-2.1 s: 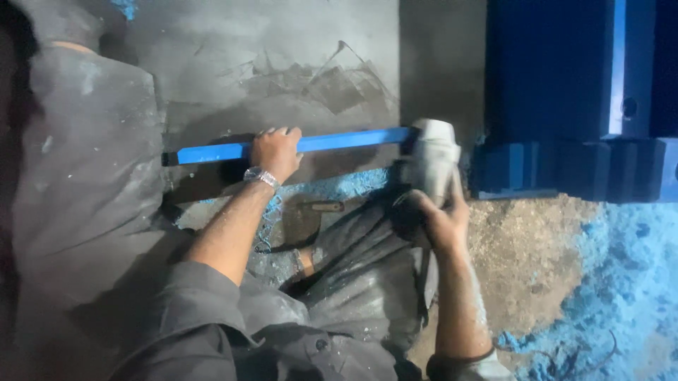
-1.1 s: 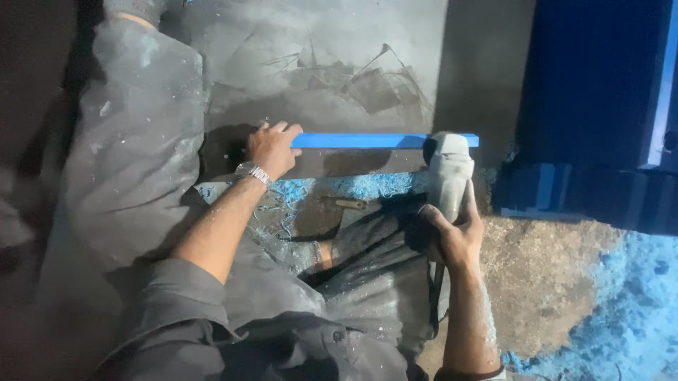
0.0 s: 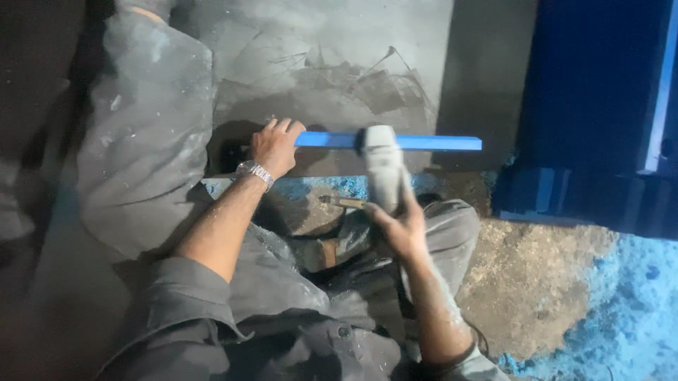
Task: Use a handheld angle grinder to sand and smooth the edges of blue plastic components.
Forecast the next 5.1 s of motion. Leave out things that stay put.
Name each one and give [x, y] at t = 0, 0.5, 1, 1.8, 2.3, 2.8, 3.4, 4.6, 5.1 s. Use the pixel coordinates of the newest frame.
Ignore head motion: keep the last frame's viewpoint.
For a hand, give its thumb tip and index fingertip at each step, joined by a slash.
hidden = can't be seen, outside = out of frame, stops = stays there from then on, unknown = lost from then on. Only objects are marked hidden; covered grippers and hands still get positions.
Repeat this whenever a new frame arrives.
blue plastic bar with two holes: [366, 141] [371, 134] [409, 142] [421, 143] [421, 147] [421, 145] [426, 145] [391, 141] [383, 143]
handheld angle grinder: [383, 175] [413, 171] [370, 179] [348, 188] [350, 189] [411, 189] [343, 190] [403, 201] [381, 196]
left hand: [294, 149]/[299, 133] [297, 142]/[285, 125] [322, 157]/[322, 145] [323, 160]/[322, 141] [321, 157]/[325, 142] [327, 157]/[327, 140] [327, 168]/[320, 141] [304, 150]/[314, 141] [298, 148]/[307, 139]
right hand: [371, 205]/[409, 168] [396, 199]/[430, 169] [360, 214]/[392, 173] [338, 231]/[367, 185] [343, 229]/[372, 183] [389, 222]/[427, 188] [334, 231]/[362, 182] [394, 238]/[423, 199] [371, 236]/[400, 192]

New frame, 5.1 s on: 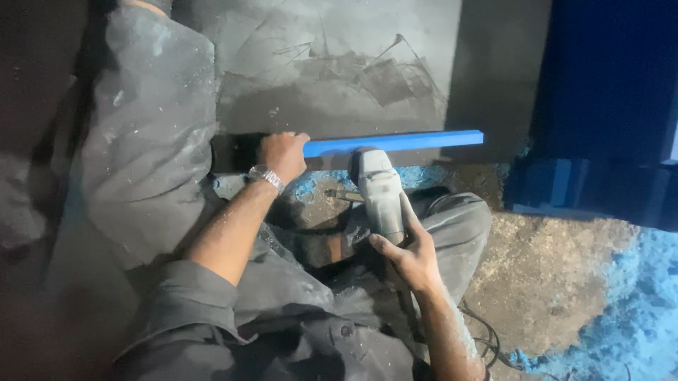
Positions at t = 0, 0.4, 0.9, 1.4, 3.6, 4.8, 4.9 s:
blue plastic bar with two holes: [383, 143] [386, 144] [374, 148] [356, 147] [366, 115] [343, 99] [340, 94]
handheld angle grinder: [381, 198] [376, 187] [484, 180] [498, 209] hidden [450, 258] [448, 257]
left hand: [298, 151]/[306, 142] [300, 151]/[303, 147] [301, 162]/[304, 143] [346, 158]/[346, 141] [363, 182]/[369, 156] [322, 133]/[345, 88] [329, 131]/[343, 93]
right hand: [371, 239]/[400, 193] [368, 227]/[394, 182] [465, 198]/[496, 173] [482, 234]/[506, 207] unknown

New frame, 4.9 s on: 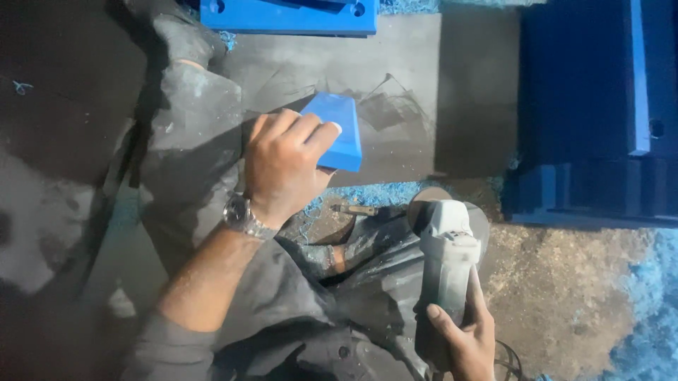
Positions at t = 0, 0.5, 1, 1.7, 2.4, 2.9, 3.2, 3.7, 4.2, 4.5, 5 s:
blue plastic bar with two holes: [333, 127] [366, 146] [378, 161] [376, 161] [370, 167] [360, 162] [352, 159] [355, 159] [346, 161] [346, 163] [345, 168]
handheld angle grinder: [447, 271] [455, 275] [395, 273] [340, 250] [455, 221] [568, 261] [533, 204] [505, 148] [496, 142] stops
left hand: [326, 156]/[334, 126] [323, 172]/[302, 152] [308, 183]/[305, 167] [312, 187]/[308, 176] [302, 189]/[298, 177] [287, 182]/[281, 166] [284, 178]/[276, 162] [275, 176]/[285, 159] [289, 185]/[288, 158] [290, 186]/[289, 160] [295, 191]/[284, 169]
right hand: [432, 306]/[467, 264] [442, 320]/[473, 273] [394, 325]/[423, 269] [349, 310]/[369, 247] [445, 256]/[473, 224] [565, 344]/[543, 275] [509, 241]/[532, 213] [482, 187]/[512, 157] [490, 172]/[516, 165] [475, 182]/[494, 154] [429, 192]/[431, 177]

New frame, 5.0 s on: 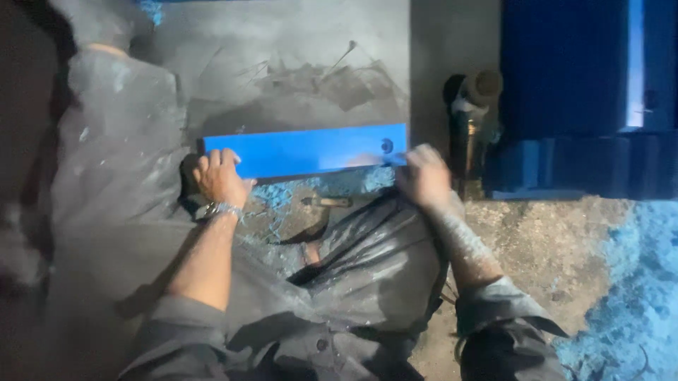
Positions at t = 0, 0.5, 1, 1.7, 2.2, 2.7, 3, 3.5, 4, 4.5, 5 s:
blue plastic bar with two holes: [306, 151] [301, 152] [305, 149] [304, 152] [303, 154] [306, 155] [313, 151] [332, 156] [343, 140] [340, 146] [335, 150]
small scraping knife: [328, 201] [323, 197] [404, 146] [393, 121] [400, 145] [377, 137] [406, 132] [401, 161] [290, 160] [265, 147] [269, 171]
left hand: [253, 182]/[236, 160] [261, 181]/[250, 155] [311, 176]/[309, 127] [291, 156]/[308, 129] [297, 176]/[308, 131] [308, 175]/[313, 133] [297, 162]/[318, 131] [337, 180]/[340, 134] [256, 171]/[254, 132] [273, 186]/[259, 135] [270, 186]/[251, 133]
right hand: [398, 172]/[399, 156] [331, 210]/[325, 195] [403, 154]/[403, 139] [393, 127]/[399, 125] [402, 149]/[414, 154] [382, 137]/[390, 132] [404, 132]/[420, 128] [401, 161]/[400, 159] [299, 164]/[292, 154] [277, 148]/[277, 147] [282, 173]/[284, 170]

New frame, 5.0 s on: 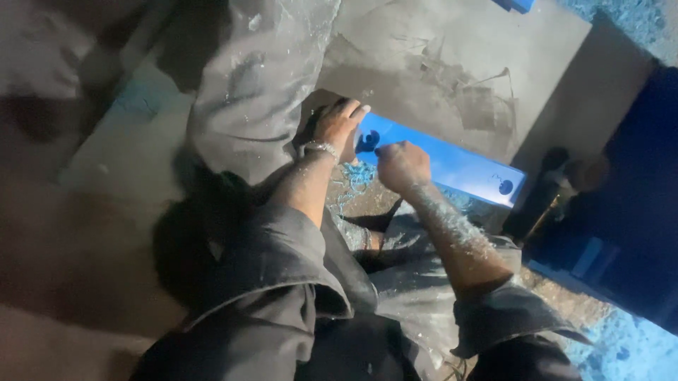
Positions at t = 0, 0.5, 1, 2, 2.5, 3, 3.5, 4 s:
blue plastic bar with two holes: [439, 162] [447, 164] [444, 158] [444, 155] [433, 149] [439, 150] [433, 143] [420, 143]
small scraping knife: [379, 151] [369, 120] [387, 135] [402, 167] [473, 182] [439, 187] [516, 180] [496, 194]
left hand: [353, 162]/[367, 106] [359, 145]/[357, 115] [357, 159]/[368, 104] [353, 144]/[373, 103] [376, 133]/[371, 124] [382, 131]/[372, 115] [359, 118]/[341, 108] [352, 95]/[334, 90]
right hand: [381, 158]/[380, 156] [377, 127]/[378, 118] [388, 135]/[394, 137] [404, 169]/[402, 172] [459, 185]/[464, 182] [443, 195]/[448, 178] [500, 172]/[506, 190] [498, 190]/[476, 201]

